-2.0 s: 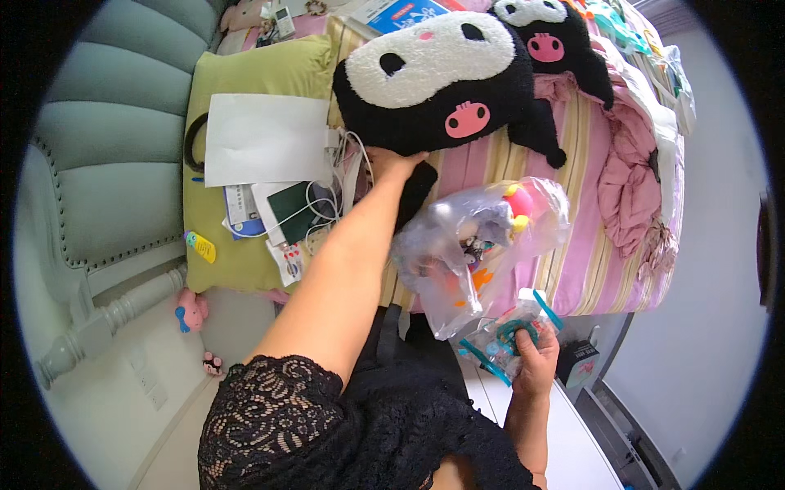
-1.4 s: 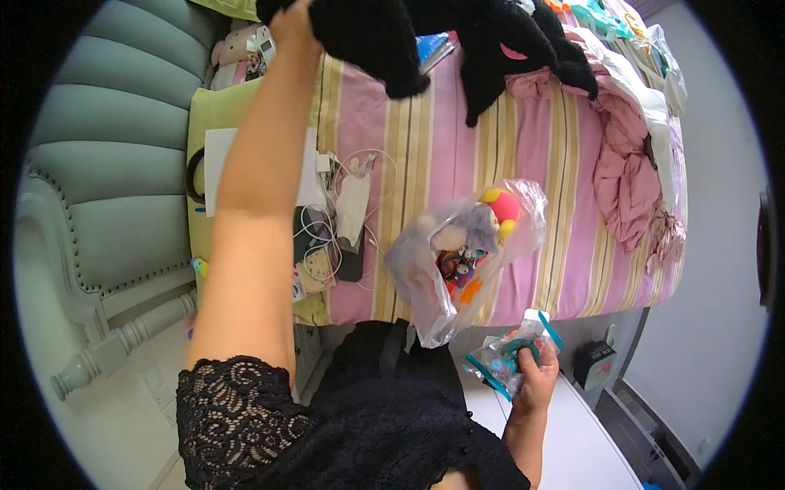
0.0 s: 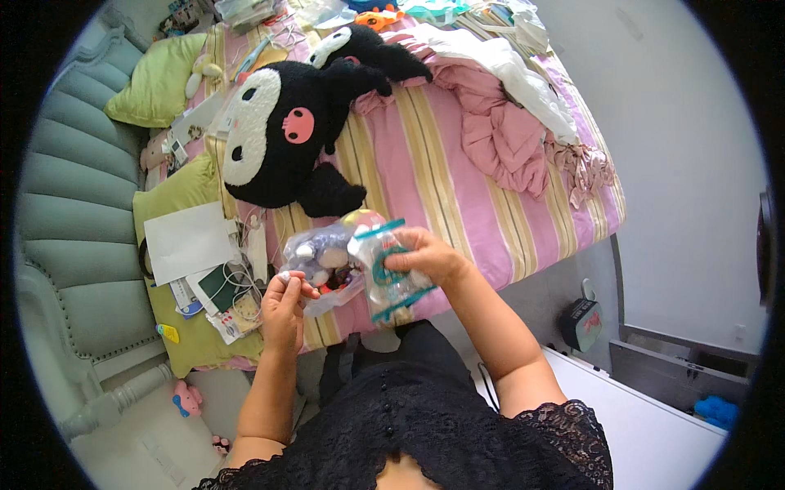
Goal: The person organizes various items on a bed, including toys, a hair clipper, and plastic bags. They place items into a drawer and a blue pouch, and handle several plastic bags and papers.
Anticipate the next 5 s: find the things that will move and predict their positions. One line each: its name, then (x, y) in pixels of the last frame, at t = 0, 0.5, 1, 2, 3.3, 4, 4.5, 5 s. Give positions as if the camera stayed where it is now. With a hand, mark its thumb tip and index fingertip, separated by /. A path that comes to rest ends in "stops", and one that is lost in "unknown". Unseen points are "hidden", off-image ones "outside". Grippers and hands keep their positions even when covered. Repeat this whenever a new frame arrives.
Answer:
clear plastic bag of toys: (325, 261) (484, 246) (613, 256) (685, 183) (628, 27) outside outside outside
clear wrapper with teal edges: (390, 269) (505, 303) (624, 301) (687, 207) (613, 28) outside outside outside
left hand: (292, 279)/(300, 275) (459, 254)/(478, 255) (611, 253)/(617, 269) (687, 171)/(685, 170) (635, 27)/(621, 23) outside outside outside
right hand: (388, 266)/(372, 250) (508, 303)/(490, 281) (626, 302)/(618, 287) (690, 205)/(686, 201) (613, 25)/(608, 23) outside outside outside

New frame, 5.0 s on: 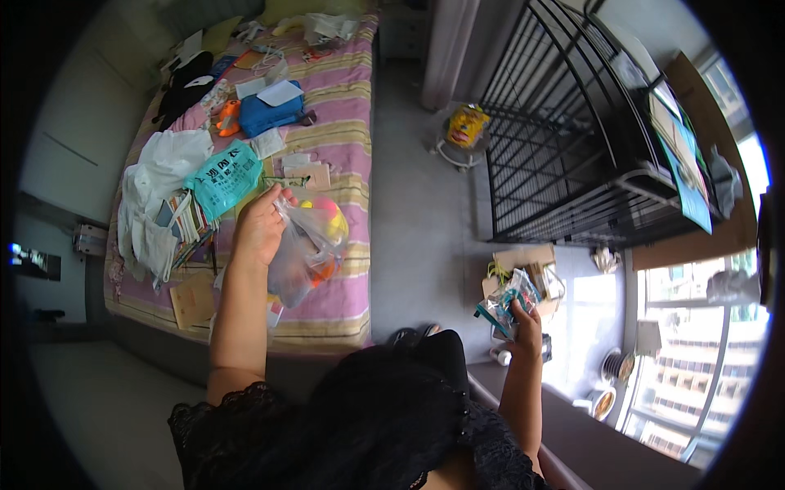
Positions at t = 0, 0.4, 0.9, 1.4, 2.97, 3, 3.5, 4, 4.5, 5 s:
clear plastic bag of toys: (307, 243) (338, 123) (346, 26) outside (310, 42) (307, 43) (288, 57) (286, 47) (305, 55) (309, 56)
clear wrapper with teal edges: (507, 304) (501, 165) (418, 49) outside hidden hidden hidden hidden hidden hidden
orange plush toy: (229, 118) (229, 118) (229, 118) (229, 118) (229, 118) (229, 118) (232, 124) (224, 57) (321, 57) (310, 48)
left hand: (274, 187)/(281, 188) (275, 87)/(279, 86) (315, 18)/(318, 23) outside/(306, 12) (306, 36)/(309, 40) (304, 40)/(307, 43) (299, 56)/(300, 58) (289, 54)/(290, 59) (308, 47)/(306, 50) (312, 54)/(306, 56)
right hand: (514, 301)/(513, 294) (506, 160)/(501, 155) (422, 46)/(417, 46) outside (313, 31)/(312, 33) (309, 28)/(308, 30) (237, 117)/(228, 112) (230, 59)/(221, 55) (339, 74)/(327, 81) (309, 42)/(307, 40)

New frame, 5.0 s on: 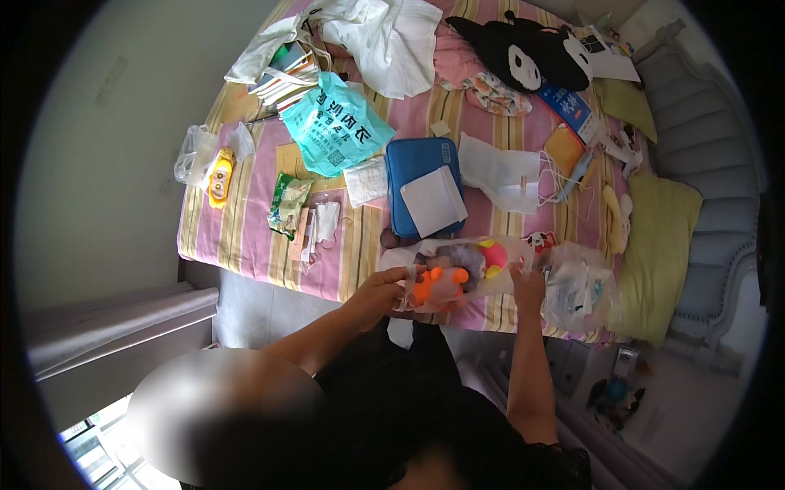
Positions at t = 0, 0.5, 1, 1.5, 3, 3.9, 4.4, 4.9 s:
clear plastic bag of toys: (448, 272) (452, 275) (431, 280) (431, 283) (428, 280) (436, 286) (440, 288) (450, 290)
orange plush toy: (435, 285) (413, 284) (398, 302) (403, 291) (396, 286) (410, 294) (413, 295) (438, 298)
small dark round object: (389, 238) (389, 238) (389, 238) (389, 238) (389, 238) (389, 238) (371, 218) hidden
left hand: (406, 291)/(422, 275) (459, 325)/(453, 316) (463, 313)/(461, 306) (384, 270)/(381, 269) (433, 298)/(433, 302) (366, 268)/(373, 266) (369, 227)/(366, 226) (424, 297)/(428, 287)
right hand: (510, 267)/(520, 260) (476, 320)/(473, 292) (452, 313)/(447, 299) (486, 294)/(487, 303) (448, 316)/(448, 303) (507, 301)/(514, 310) (498, 318)/(499, 316) (513, 302)/(505, 305)

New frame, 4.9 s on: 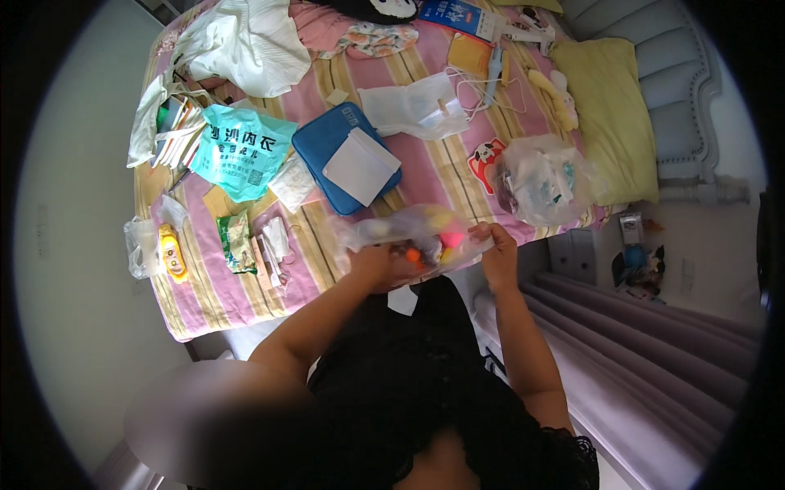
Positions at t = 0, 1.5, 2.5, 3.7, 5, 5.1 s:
clear plastic bag of toys: (417, 243) (465, 188) (447, 224) stops
orange plush toy: (411, 256) (434, 224) stops
light blue hair curler with white cord: (493, 73) outside hidden (93, 61) (207, 97) (246, 101)
left hand: (397, 262)/(397, 250) (432, 172)/(432, 161) unknown
right hand: (481, 227)/(475, 233) (545, 39)/(544, 40) outside/(562, 10) (689, 72)/(700, 67) unknown

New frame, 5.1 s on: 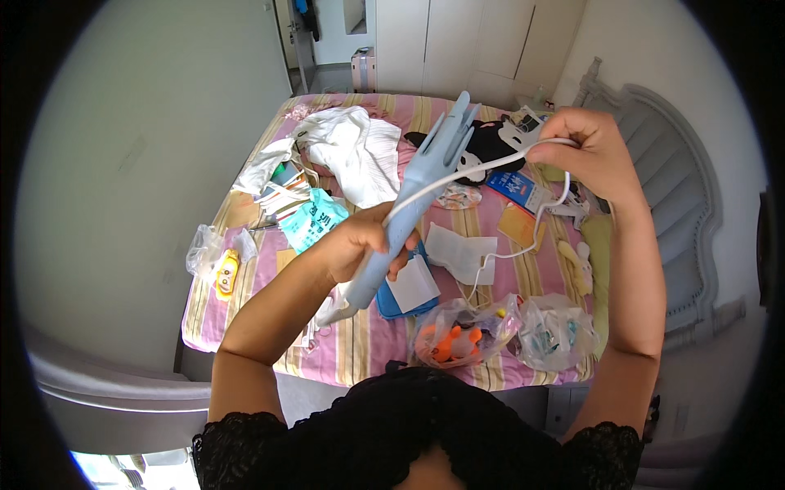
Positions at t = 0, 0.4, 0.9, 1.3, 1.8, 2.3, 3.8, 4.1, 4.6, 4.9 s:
light blue hair curler with white cord: (411, 198) (477, 218) (284, 115) (285, 162) (412, 255) (332, 153) (426, 248) (454, 290) (328, 167) (322, 162)
left hand: (390, 246)/(423, 211) (405, 289)/(429, 240) (298, 167)/(303, 155) (280, 197)/(273, 193) (365, 265)/(374, 246) (347, 175)/(352, 174) (399, 241)/(408, 228) (404, 276)/(432, 246) (342, 207)/(342, 192) (316, 192)/(310, 180)
right hand: (535, 152)/(544, 149) (575, 58)/(586, 64) (452, 248)/(465, 251) (534, 201)/(540, 208) (565, 83)/(598, 83) (488, 191)/(507, 193) (450, 219)/(458, 210) (472, 225)/(477, 213) (494, 293)/(492, 286) (516, 309)/(515, 304)

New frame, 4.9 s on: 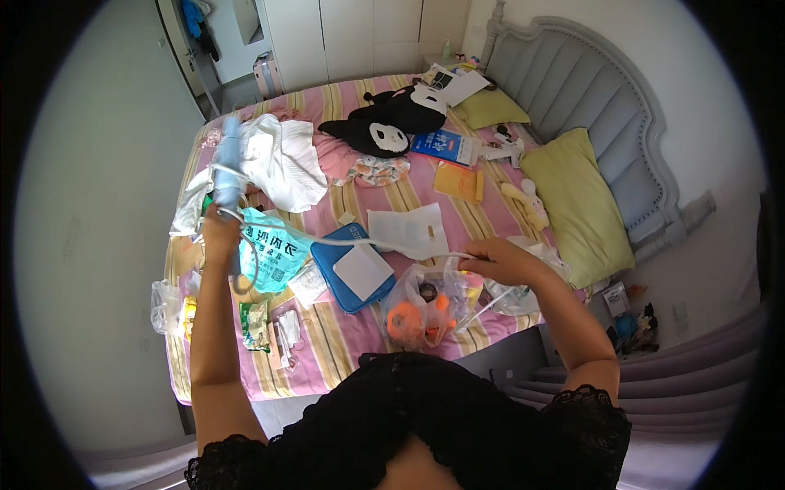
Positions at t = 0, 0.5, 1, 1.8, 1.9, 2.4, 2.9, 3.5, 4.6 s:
light blue hair curler with white cord: (227, 186) (427, 245) (322, 215) (449, 265) (409, 201) (437, 314) (514, 313) (552, 355) (533, 355)
nightstand drawer: hidden hidden hidden hidden hidden hidden (555, 341) (555, 341) (543, 354)
left hand: (236, 216)/(227, 206) (375, 273)/(391, 232) (330, 224)/(331, 223) (403, 299)/(413, 257) (396, 270)/(392, 234) (403, 306)/(424, 293) (505, 343)/(510, 328) (547, 367)/(545, 357) (530, 362)/(528, 360)
right hand: (466, 269)/(464, 264) (483, 147)/(498, 155) (446, 308)/(453, 298) (441, 238)/(443, 228) (434, 259)/(431, 250) (456, 305)/(451, 297) (522, 330)/(507, 325) (558, 358)/(549, 356) (514, 373)/(519, 370)

